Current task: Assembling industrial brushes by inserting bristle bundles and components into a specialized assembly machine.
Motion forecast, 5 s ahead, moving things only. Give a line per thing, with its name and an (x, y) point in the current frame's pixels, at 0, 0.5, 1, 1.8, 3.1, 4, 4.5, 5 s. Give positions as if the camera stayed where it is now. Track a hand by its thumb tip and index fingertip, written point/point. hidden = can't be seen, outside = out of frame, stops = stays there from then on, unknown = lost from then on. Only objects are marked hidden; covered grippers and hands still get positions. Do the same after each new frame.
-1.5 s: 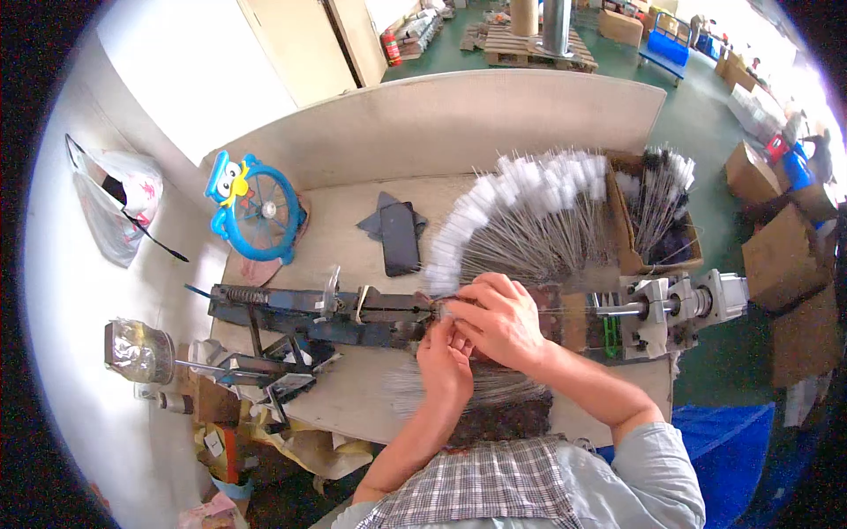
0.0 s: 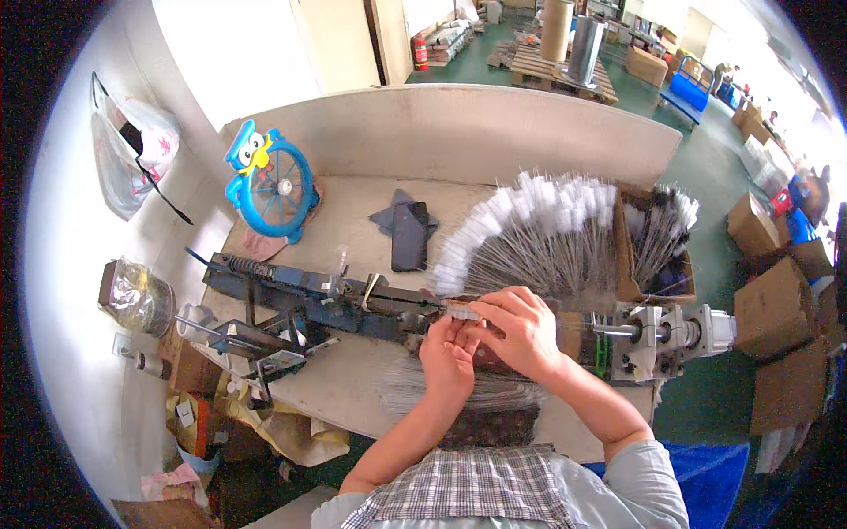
white clamp lever handle: (423, 342) (423, 342) (423, 342) (423, 342) (423, 342) (423, 342) (446, 351) (433, 346)
white-bristled wire brush: (462, 313) (462, 318) (476, 312) (476, 312) (478, 307) hidden hidden hidden
left hand: (444, 318)/(455, 315) (410, 320)/(450, 312) (377, 353)/(390, 342) (333, 385)/(341, 381) (566, 319)/(562, 323) (451, 357)/(464, 361) (444, 342)/(440, 362) (451, 347)/(441, 348)
right hand: (478, 330)/(480, 308) (503, 334)/(502, 326) (528, 369)/(525, 364) (526, 378)/(528, 376) (551, 390)/(544, 380) (472, 326)/(477, 319) (444, 316)/(454, 311) (470, 358)/(470, 349)

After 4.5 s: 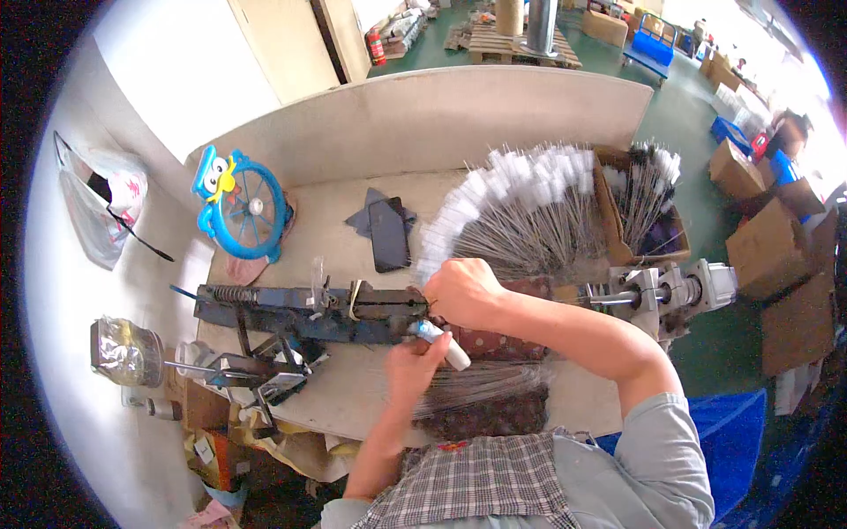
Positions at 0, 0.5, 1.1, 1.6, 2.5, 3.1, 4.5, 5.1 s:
small yellow bristle clip: (463, 313) (463, 313) (459, 333) (480, 314) (460, 297) (461, 302) hidden hidden
white-bristled wire brush: hidden hidden (309, 368) (376, 356) (454, 300) (443, 305) stops
left hand: (442, 336)/(441, 355) (449, 339)/(440, 342) (308, 367)/(319, 370) (376, 363)/(383, 365) (441, 312)/(451, 316) (430, 309)/(447, 304) (450, 312)/(449, 309) (445, 311)/(446, 310)
right hand: (437, 309)/(446, 302) (470, 347)/(468, 339) (478, 336)/(463, 325) (500, 315)/(490, 302) (464, 301)/(464, 296) (459, 315)/(457, 288) (472, 318)/(467, 300) (465, 315)/(459, 299)

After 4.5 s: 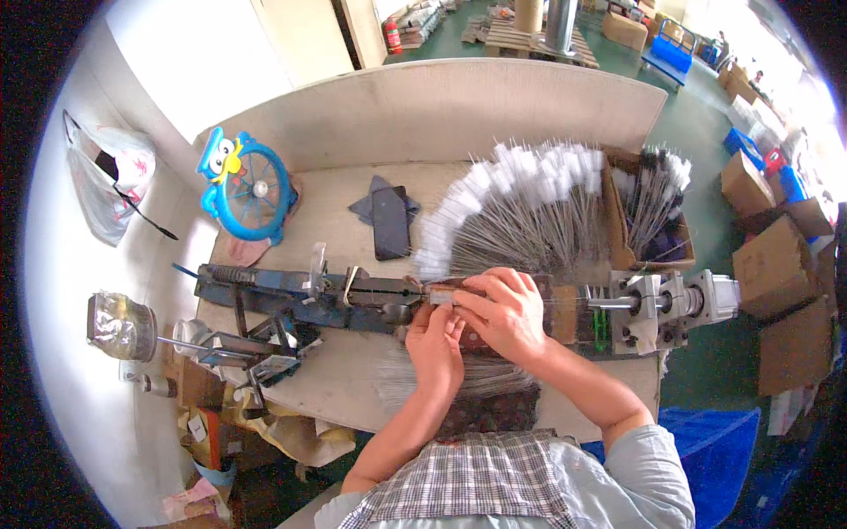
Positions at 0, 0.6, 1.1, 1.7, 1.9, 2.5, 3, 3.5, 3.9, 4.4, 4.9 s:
white clamp lever handle: (427, 336) (427, 336) (427, 336) (427, 336) (427, 336) (427, 336) (427, 336) (437, 332) (405, 341) stops
white-bristled wire brush: (442, 298) (436, 299) (443, 300) (466, 298) (466, 298) (466, 298) (466, 298) (466, 298) (466, 298) (448, 265) hidden
left hand: (445, 306)/(443, 303) (440, 304)/(441, 303) (413, 306)/(434, 296) (385, 350)/(389, 338) (266, 387)/(276, 382) (320, 372)/(314, 361) (387, 383)/(386, 369) (448, 312)/(458, 322) (463, 383)/(477, 383) (553, 285)/(553, 283) (471, 340)/(477, 328)
right hand: (467, 313)/(462, 295) (460, 310)/(454, 292) (484, 311)/(482, 299) (512, 346)/(505, 335) (509, 368)/(505, 362) (443, 359)/(450, 334) (483, 358)/(481, 333) (490, 366)/(494, 358) (492, 365)/(487, 359) (542, 368)/(539, 357) (581, 348)/(578, 336)

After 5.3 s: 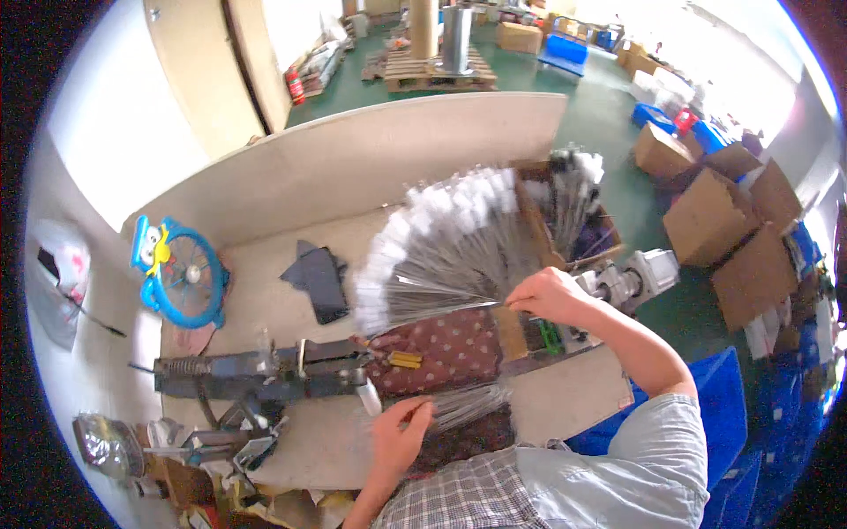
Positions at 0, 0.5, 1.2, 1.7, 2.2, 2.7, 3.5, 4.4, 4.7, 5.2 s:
small yellow bristle clip: (405, 360) (405, 360) (405, 360) (407, 360) (409, 360) (426, 360) (453, 333) (409, 348) (405, 348) (401, 345)
white clamp lever handle: (369, 397) (369, 397) (398, 385) (389, 388) stops
white-bristled wire brush: hidden hidden hidden hidden hidden (283, 419) (429, 348) (380, 355) (382, 353) (390, 349)
thin metal wire: (457, 308) (382, 356) (501, 322) (482, 326) (482, 326) (482, 326) (482, 326) hidden hidden hidden
left hand: (427, 405)/(426, 399) (326, 393)/(346, 395) (395, 373)/(399, 379) (401, 392)/(387, 390) (264, 479)/(256, 477) (291, 417)/(306, 416) (440, 347)/(450, 345) (392, 354)/(412, 356) (371, 359)/(396, 348) (390, 359)/(389, 355)
right hand: (514, 310)/(511, 302) (406, 357)/(403, 349) (397, 349)/(392, 342) (411, 370)/(404, 356) (414, 368)/(405, 352) (428, 369)/(423, 354) (466, 334)/(459, 322) (411, 342)/(409, 334) (398, 364)/(394, 339) (416, 359)/(406, 345)

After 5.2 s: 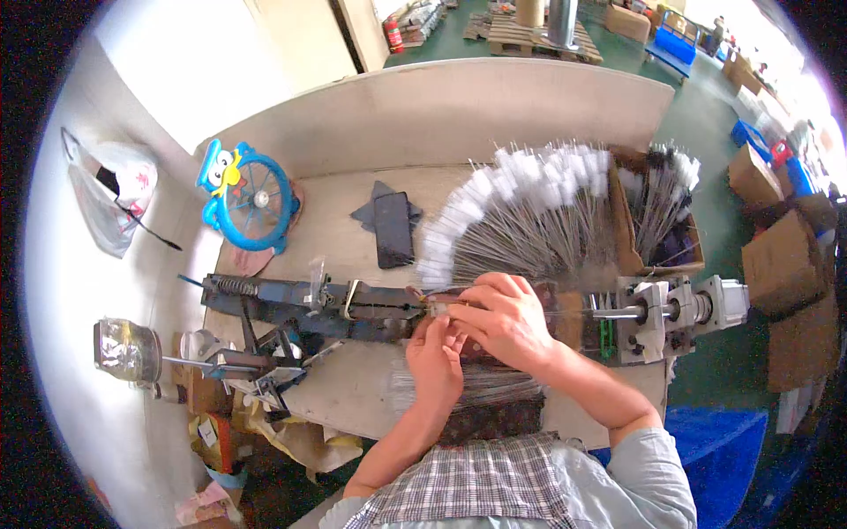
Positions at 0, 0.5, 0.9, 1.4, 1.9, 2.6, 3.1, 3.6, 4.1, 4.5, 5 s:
white-bristled wire brush: (439, 309) (412, 319) (407, 318) (411, 322) (459, 317) (509, 336) (509, 336) (509, 336) (509, 336) (485, 334) hidden
left hand: (440, 319)/(440, 315) (445, 320)/(447, 316) (447, 316)/(449, 311) (447, 317)/(447, 311) (407, 315)/(431, 305) (424, 360)/(423, 332) (294, 371)/(308, 373) (410, 347)/(427, 345) (369, 350)/(401, 350) (581, 321)/(592, 290) (543, 319)/(540, 311)
right hand: (466, 326)/(459, 310) (474, 325)/(465, 306) (469, 324)/(462, 302) (465, 321)/(461, 303) (472, 329)/(472, 303) (499, 370)/(495, 356) (516, 375)/(524, 368) (518, 374)/(524, 366) (529, 368)/(523, 356) (528, 367)/(524, 357) (541, 379)/(538, 367)

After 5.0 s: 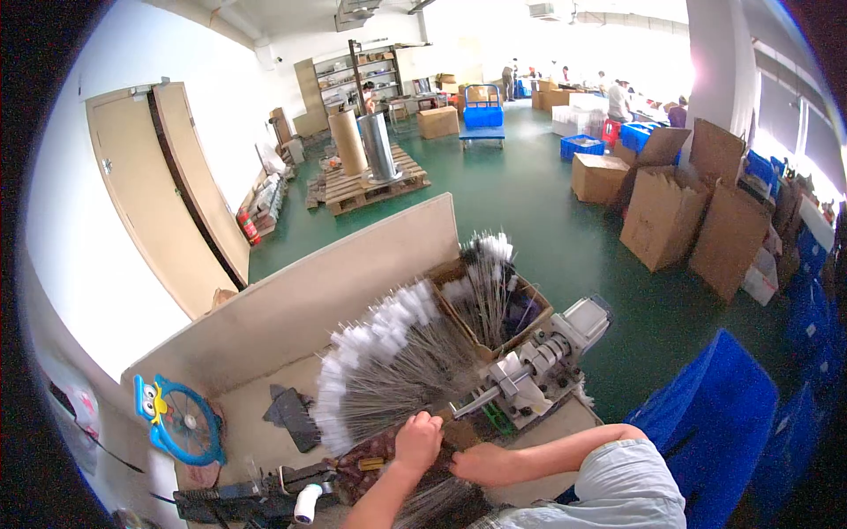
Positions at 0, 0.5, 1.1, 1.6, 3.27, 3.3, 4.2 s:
small yellow bristle clip: (371, 464) (371, 464) (371, 464) hidden hidden hidden (382, 450)
thin metal wire: hidden hidden (374, 429) (332, 452) (371, 464) stops
left hand: (442, 434)/(436, 430) (426, 425)/(418, 410) (380, 503)/(374, 498) (364, 507)/(374, 506) outside stops
right hand: (471, 475)/(462, 469) (464, 465)/(464, 462) (451, 424)/(446, 418) (354, 471)/(352, 466) (386, 478)/(381, 473) (385, 478)/(382, 474) (393, 451)/(385, 440)

